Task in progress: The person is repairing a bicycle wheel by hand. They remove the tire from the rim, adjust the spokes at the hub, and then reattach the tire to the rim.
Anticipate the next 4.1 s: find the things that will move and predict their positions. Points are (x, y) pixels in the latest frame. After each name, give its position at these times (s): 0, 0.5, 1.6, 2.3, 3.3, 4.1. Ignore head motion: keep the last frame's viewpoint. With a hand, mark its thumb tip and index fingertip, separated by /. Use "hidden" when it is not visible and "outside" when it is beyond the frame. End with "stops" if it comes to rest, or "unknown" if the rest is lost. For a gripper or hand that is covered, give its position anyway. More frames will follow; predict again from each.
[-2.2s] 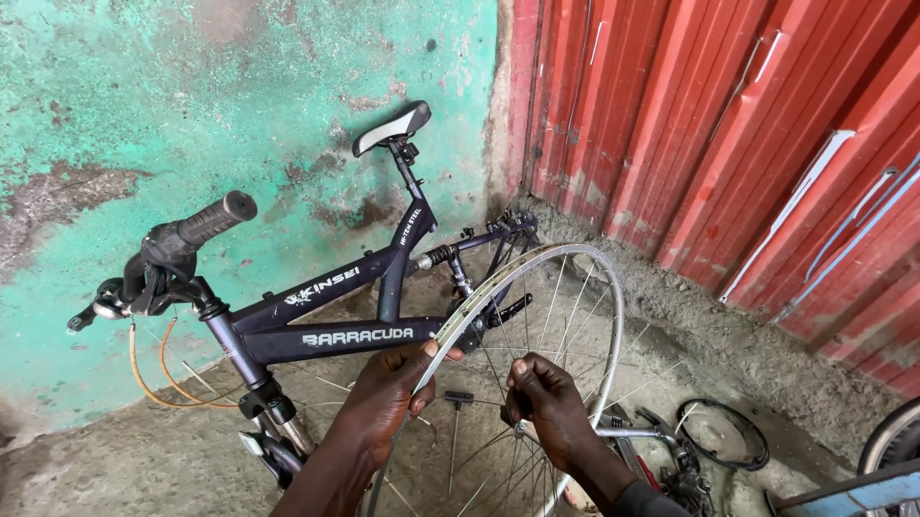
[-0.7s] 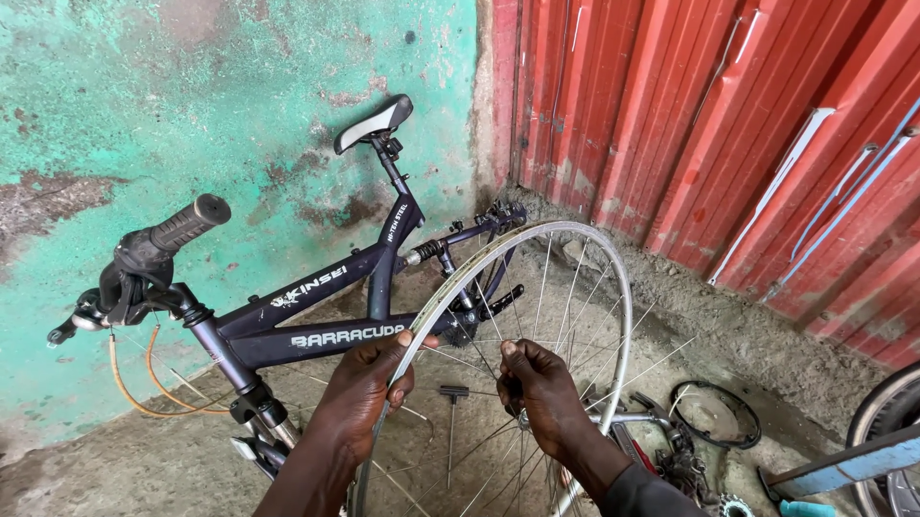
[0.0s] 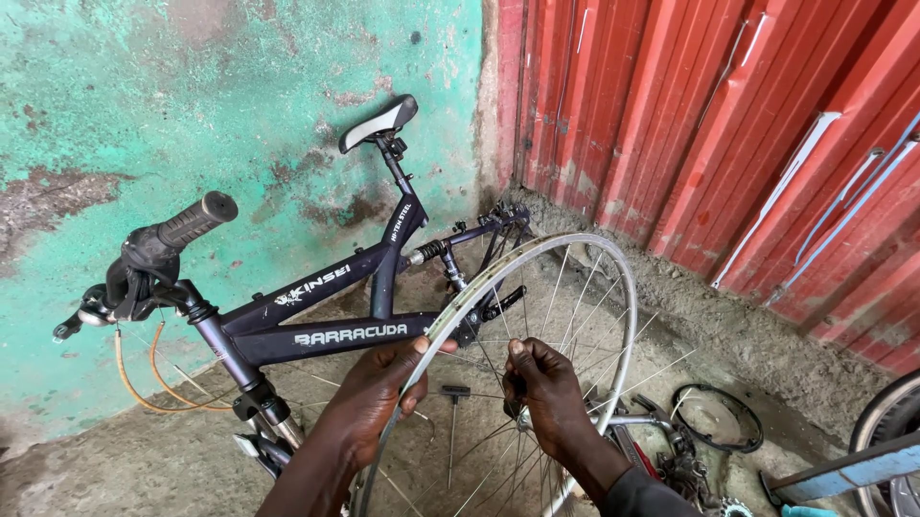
silver spoked bicycle wheel: (503, 399) (501, 404) (504, 409) (531, 432) (475, 448) (490, 416)
left hand: (428, 336)/(457, 352) (485, 369)/(489, 389) (494, 357)/(520, 377) (528, 386)/(527, 391) (485, 370)/(487, 420) (509, 378)/(513, 410)
right hand: (512, 344)/(512, 373) (523, 346)/(520, 370) (504, 331)/(498, 354) (517, 311)/(506, 339) (608, 440)/(611, 457) (595, 496)/(601, 496)

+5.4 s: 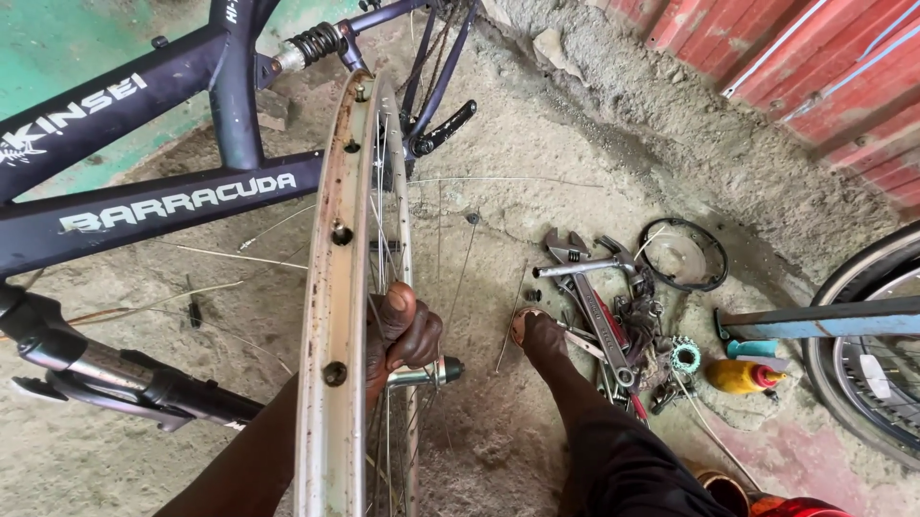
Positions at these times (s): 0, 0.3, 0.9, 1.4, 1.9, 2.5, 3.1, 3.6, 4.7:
silver spoked bicycle wheel: (362, 345) (408, 339) (350, 444) (336, 443) (317, 474) (325, 467) stops
left hand: (420, 320)/(435, 315) (415, 314)/(427, 329) (354, 295)/(349, 394) (371, 321)/(350, 406) (371, 353)/(344, 432) (365, 355)/(355, 433) (376, 322)/(377, 424) (383, 322)/(384, 417) (389, 318)/(387, 409)
right hand: (523, 330)/(534, 332) (534, 306)/(536, 310) (444, 202)/(437, 198) (399, 223)/(390, 197) (376, 258)/(369, 260) (373, 258)/(376, 258) (352, 289)/(335, 274) (341, 299)/(329, 283) (335, 303)/(352, 281)

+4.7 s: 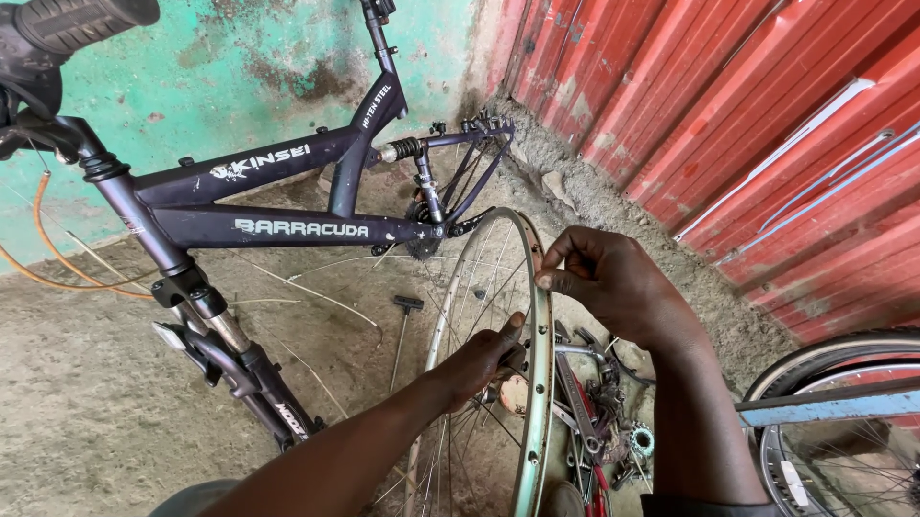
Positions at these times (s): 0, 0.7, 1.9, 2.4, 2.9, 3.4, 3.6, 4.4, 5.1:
silver spoked bicycle wheel: (483, 385) (482, 385) (477, 382) (457, 376) (464, 373) (468, 376) (469, 380) (478, 376) (479, 381)
left hand: (520, 314)/(500, 377) (520, 314)/(502, 377) (515, 307)/(497, 373) (488, 281)/(475, 340) (495, 282)/(485, 342) (456, 301)/(466, 304) (483, 324)/(511, 327) (498, 322)/(490, 347) (503, 314)/(505, 339)
right hand: (539, 281)/(544, 274) (532, 279)/(533, 273) (540, 271)/(545, 270) (471, 369)/(457, 366) (541, 331)/(542, 339) (527, 328)/(551, 337) (507, 349)/(521, 349) (597, 299)/(584, 292) (565, 282)/(562, 279)

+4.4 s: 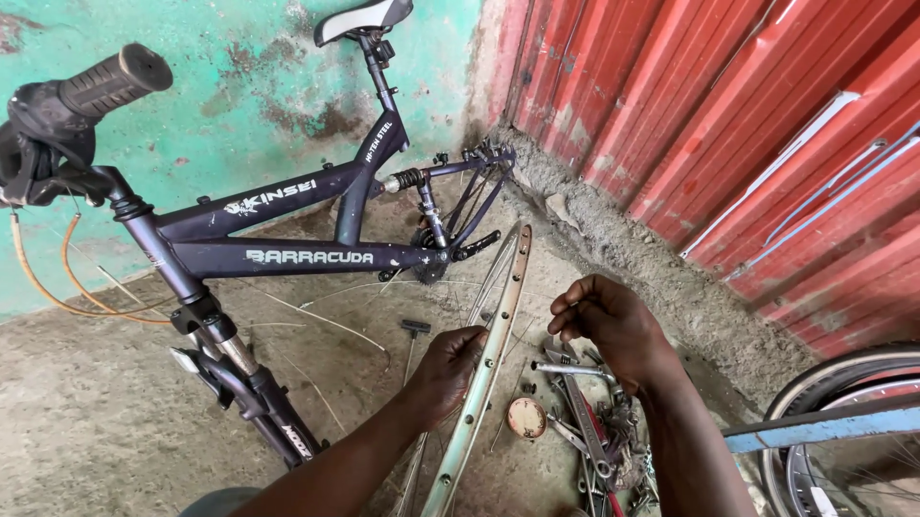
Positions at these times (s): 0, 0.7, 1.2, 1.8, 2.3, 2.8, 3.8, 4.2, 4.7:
left hand: (486, 337)/(479, 363) (487, 329)/(490, 353) (492, 325)/(498, 347) (507, 325)/(496, 350) (505, 321)/(509, 343) (506, 320)/(510, 343) (508, 323)/(520, 336) stops
right hand: (581, 313)/(566, 306) (543, 295)/(540, 293) (544, 294)/(537, 283) (525, 296)/(524, 299) (523, 294)/(523, 295) (518, 295)/(524, 294) (529, 304)/(530, 302) stops

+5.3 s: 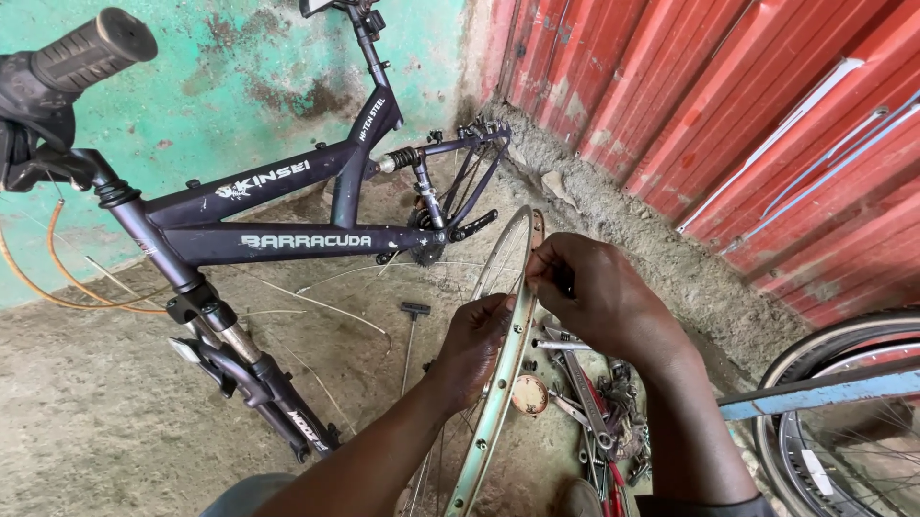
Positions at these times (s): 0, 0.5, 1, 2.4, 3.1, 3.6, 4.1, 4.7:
silver spoked bicycle wheel: (483, 376) (487, 375) (489, 374) (483, 377) (487, 374) (488, 379) (488, 377) (465, 383)
left hand: (510, 303)/(526, 315) (511, 304)/(526, 312) (510, 299)/(527, 304) (518, 275)/(537, 290) (521, 278)/(536, 288) (452, 230)/(467, 229) (400, 214)/(412, 220) (494, 256)/(496, 269)
right hand: (537, 286)/(538, 282) (538, 283)/(542, 283) (535, 282)/(536, 277) (537, 267)/(531, 261) (537, 248)/(545, 249) (515, 257)/(535, 283) (526, 245)/(519, 280) (523, 242)/(508, 295)

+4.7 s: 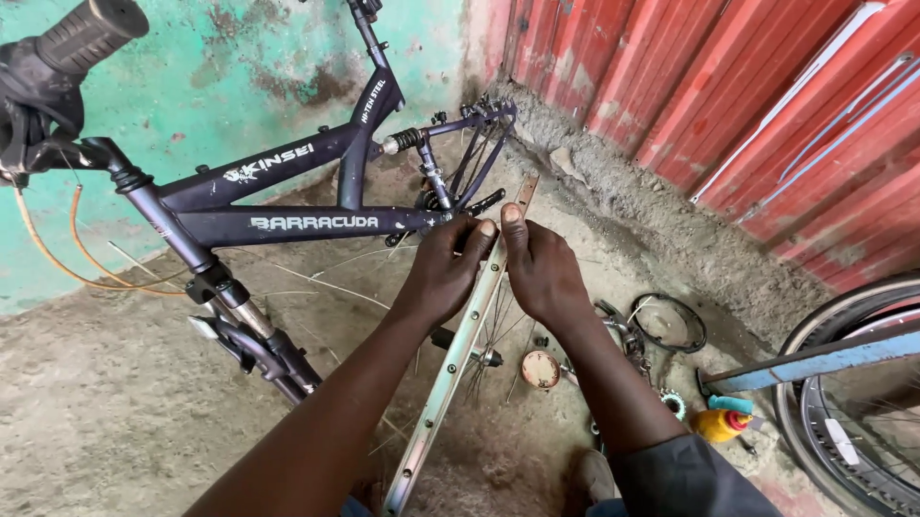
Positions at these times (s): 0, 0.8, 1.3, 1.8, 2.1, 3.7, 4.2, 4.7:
silver spoked bicycle wheel: (463, 348) (505, 312) (499, 289) (499, 285) (493, 279) (485, 284) (489, 287) (499, 284)
left hand: (487, 223)/(492, 237) (487, 229)/(501, 242) (470, 253)/(463, 214) (508, 245)/(483, 188) (447, 193)/(430, 157) unknown
right hand: (512, 203)/(503, 261) (538, 211)/(515, 256) (499, 241)/(486, 235) (491, 209)/(500, 234) (492, 204)/(501, 231) (471, 204)/(477, 228) (475, 206)/(480, 227) (490, 201)/(509, 230)

